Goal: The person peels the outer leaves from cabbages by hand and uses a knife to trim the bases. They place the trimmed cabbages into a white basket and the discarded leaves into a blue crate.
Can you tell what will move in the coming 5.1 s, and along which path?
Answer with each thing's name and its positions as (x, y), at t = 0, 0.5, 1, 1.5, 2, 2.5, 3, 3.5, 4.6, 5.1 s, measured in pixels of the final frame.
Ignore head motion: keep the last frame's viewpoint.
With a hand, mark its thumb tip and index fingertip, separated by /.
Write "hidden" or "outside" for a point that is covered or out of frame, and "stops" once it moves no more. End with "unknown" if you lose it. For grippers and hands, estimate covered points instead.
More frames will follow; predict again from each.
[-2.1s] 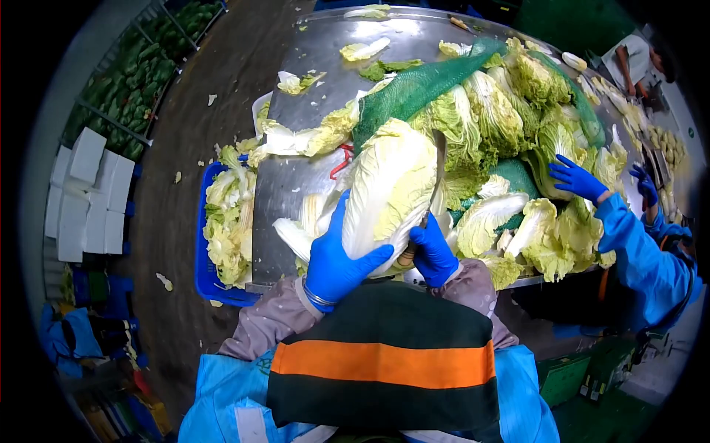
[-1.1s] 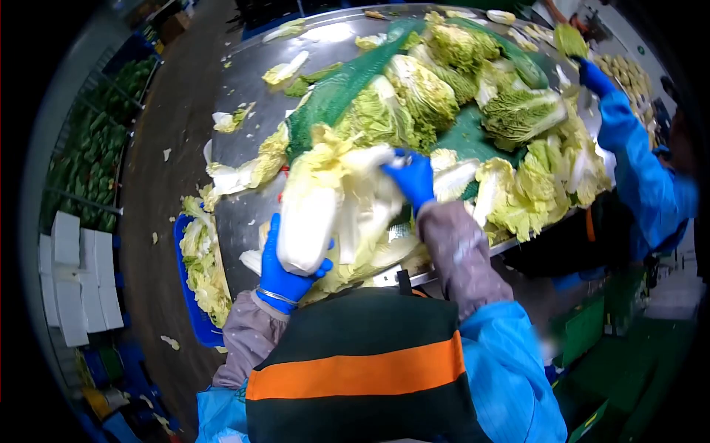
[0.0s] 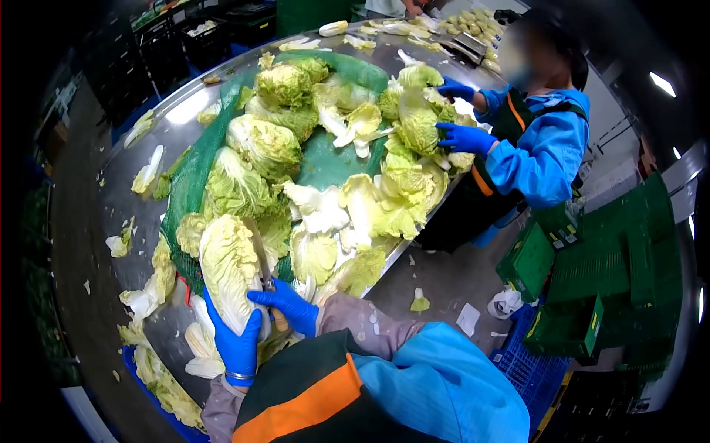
pale napa cabbage: (233, 275) (231, 296) (240, 281) (223, 289) (237, 317) (251, 332) (225, 299) (227, 290) (234, 302) (237, 302)
curved knife with wooden handle: (265, 271) (266, 277) (258, 275) (251, 272) (248, 288) (238, 291) (257, 300) (253, 285) hidden (301, 246)
left hand: (254, 315)/(207, 289) (208, 311)/(201, 299) (218, 318)/(226, 303) (227, 324)/(213, 312) (154, 317)/(178, 307) (150, 290)/(143, 280) (222, 327)/(207, 302) (224, 324)/(207, 309) (159, 315)/(172, 296) (206, 288)/(232, 276)
right hand: (249, 294)/(241, 279) (253, 300)/(239, 303) (262, 287)/(248, 281) (242, 317)/(238, 297) (258, 331)/(244, 315) (267, 313)/(250, 325) (245, 303)/(239, 288) (244, 318)/(239, 300) (259, 321)/(251, 308) (278, 269)/(273, 262)

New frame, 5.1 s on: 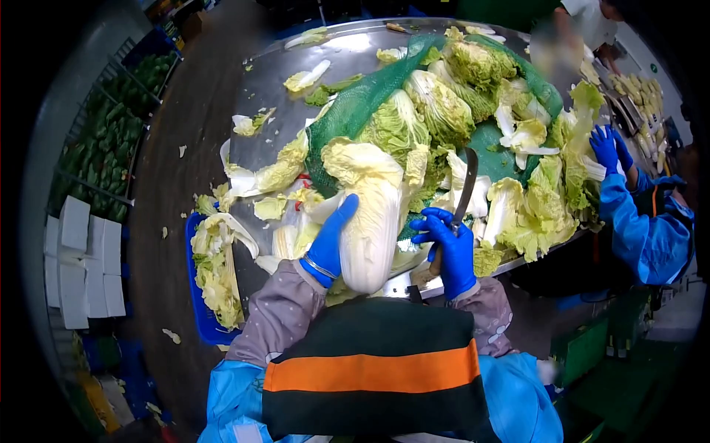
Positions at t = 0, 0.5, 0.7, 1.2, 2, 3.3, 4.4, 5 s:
pale napa cabbage: (371, 227) (412, 236) (428, 240) (485, 251) (560, 97) hidden hidden hidden
large green napa cabbage: (396, 127) (396, 127) (396, 127) (396, 127) (396, 127) (396, 127) (396, 143) (398, 131)
curved knife with wooden handle: (460, 210) (478, 154) (490, 162) (528, 190) hidden (464, 192) hidden hidden
white ribbed cabbage leaf: (270, 265) (270, 265) (270, 265) (270, 265) (270, 265) (290, 208) hidden (278, 203)
right hand: (431, 218)/(425, 210) (471, 156)/(479, 148) (469, 194)/(461, 184) (515, 244)/(509, 227) (568, 89)/(571, 92) (445, 216)/(444, 211) (446, 269)/(444, 259) (446, 153)/(449, 145)

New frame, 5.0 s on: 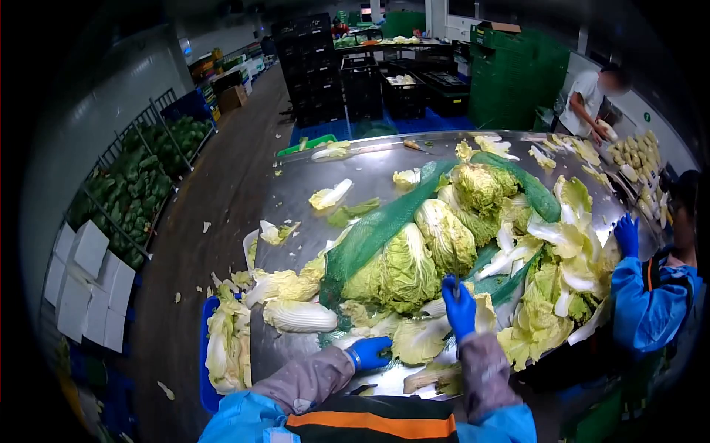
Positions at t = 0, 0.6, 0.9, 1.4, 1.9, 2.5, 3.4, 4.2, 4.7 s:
large green napa cabbage: (405, 269) (405, 276) (410, 270) (388, 295) (362, 350) (330, 370) (337, 359) (334, 353) (331, 317)
curved knife with wooden handle: hidden hidden hidden (434, 311) (411, 331) (471, 276) (383, 344) (388, 342) (382, 339)
left hand: (388, 360)/(393, 341) (424, 236)/(415, 227) (427, 236)/(410, 236) (376, 296)/(356, 277) (344, 371)/(332, 339) (341, 395)/(327, 350) (342, 383)/(315, 341) (321, 365)/(308, 330) (328, 330)/(329, 293)
right hand: (445, 289)/(448, 281) (413, 290)/(418, 275) (413, 289)/(418, 275) (416, 333)/(415, 320) (391, 361)/(389, 351) (443, 286)/(449, 281) (388, 360)/(390, 355) (391, 361)/(397, 352) (385, 358)/(387, 355)

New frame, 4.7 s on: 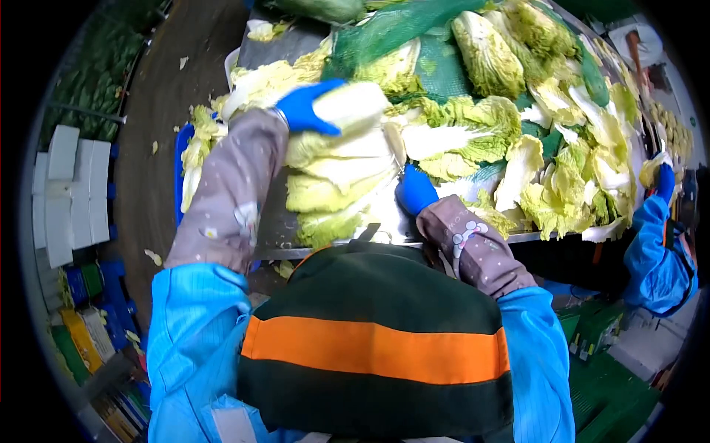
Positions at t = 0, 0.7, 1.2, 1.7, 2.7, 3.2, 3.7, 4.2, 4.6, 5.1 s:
large green napa cabbage: (342, 111) (323, 171) (319, 202) (314, 178) (317, 187) (313, 173) (307, 169) (127, 34) (401, 70) (372, 90)
curved knife with wooden handle: (398, 155) (474, 163) (370, 138) (340, 144) (361, 139) (349, 159) (339, 134) (409, 86) (406, 136) (402, 180)
left hand: (336, 130)/(341, 81) (312, 203)/(297, 134) (336, 224)/(310, 161) (332, 200)/(314, 147) (303, 177)/(310, 150) (320, 190)/(291, 136) (318, 199)/(292, 142) (230, 143)/(77, 84) (411, 197)/(322, 83) (362, 176)/(308, 108)
right hand: (400, 180)/(402, 177) (444, 193)/(439, 169) (346, 147)/(359, 126) (334, 207)/(328, 149) (341, 207)/(333, 155) (320, 191)/(336, 166) (327, 186)/(326, 148) (412, 114)/(363, 81) (433, 115)/(396, 97) (404, 151)/(394, 120)

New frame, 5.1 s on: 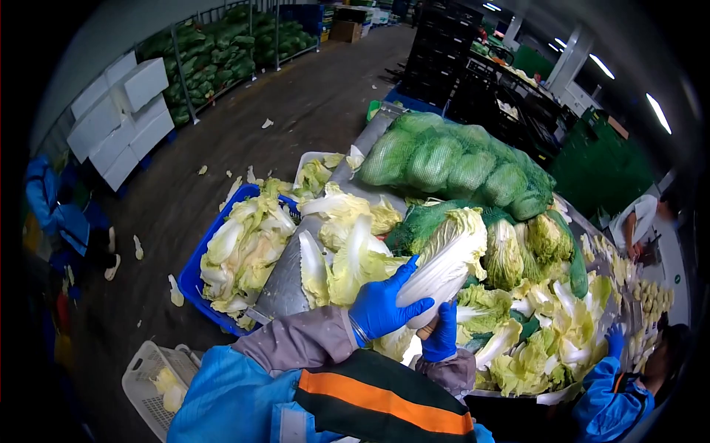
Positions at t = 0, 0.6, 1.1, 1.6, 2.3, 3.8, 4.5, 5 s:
large green napa cabbage: (444, 264) (435, 280) (430, 265) (431, 265) (403, 282) (386, 303) (415, 289) (409, 293)
curved knife with wooden handle: (430, 321) (426, 323) (423, 325) (429, 306) (415, 329) hidden (419, 323) (413, 332)
left hand: (429, 306)/(415, 258) (373, 231)/(364, 209) (396, 288)/(388, 291) (414, 300)/(392, 259) (335, 202)/(353, 214) (343, 217)/(346, 217) (398, 298)/(392, 289) (382, 291)/(381, 297)
right hand: (442, 304)/(438, 284) (432, 316)/(423, 294) (435, 299)/(417, 285) (423, 298)/(421, 287) (407, 317)/(405, 293) (396, 330)/(389, 306) (412, 312)/(407, 301) (406, 313)/(402, 303)

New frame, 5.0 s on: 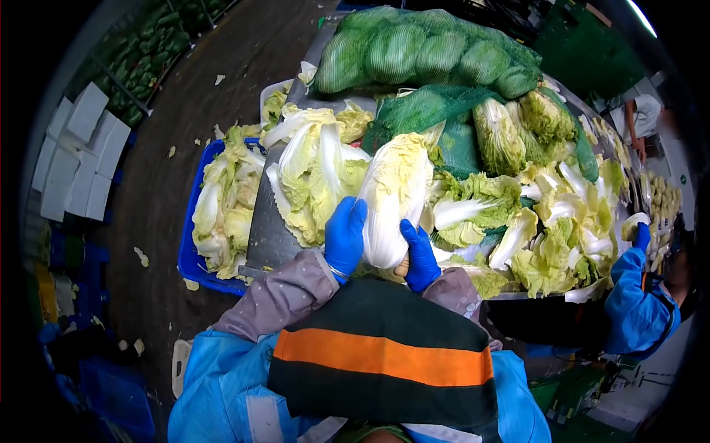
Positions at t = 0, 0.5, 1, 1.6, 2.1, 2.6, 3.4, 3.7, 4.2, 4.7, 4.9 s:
large green napa cabbage: (396, 199) (375, 210) (376, 212) (393, 192) (414, 189) (420, 195) (407, 198) (403, 194) (391, 209) (379, 217) (363, 216)
curved knife with wooden handle: (413, 244) (408, 222) (408, 224) (419, 224) (414, 251) (409, 266) (409, 253) (402, 253) (398, 253) (395, 249) (392, 228)
left hand: (362, 205)/(363, 212) (336, 168)/(308, 143) (300, 138)/(301, 132) (364, 171)/(358, 162) (378, 209)/(356, 185) (369, 205)/(378, 202) (392, 239)/(372, 190) (389, 238)/(372, 189) (366, 231)/(363, 206) (327, 202)/(343, 217) (266, 151)/(296, 152)
right hand: (398, 223)/(393, 212) (382, 239)/(382, 220) (379, 244)/(385, 220) (404, 223)/(402, 208) (425, 216)/(403, 207) (435, 227)/(404, 211) (413, 228)/(406, 208) (402, 226)/(397, 208) (389, 229)/(387, 212) (385, 235)/(378, 220) (369, 247)/(372, 220)

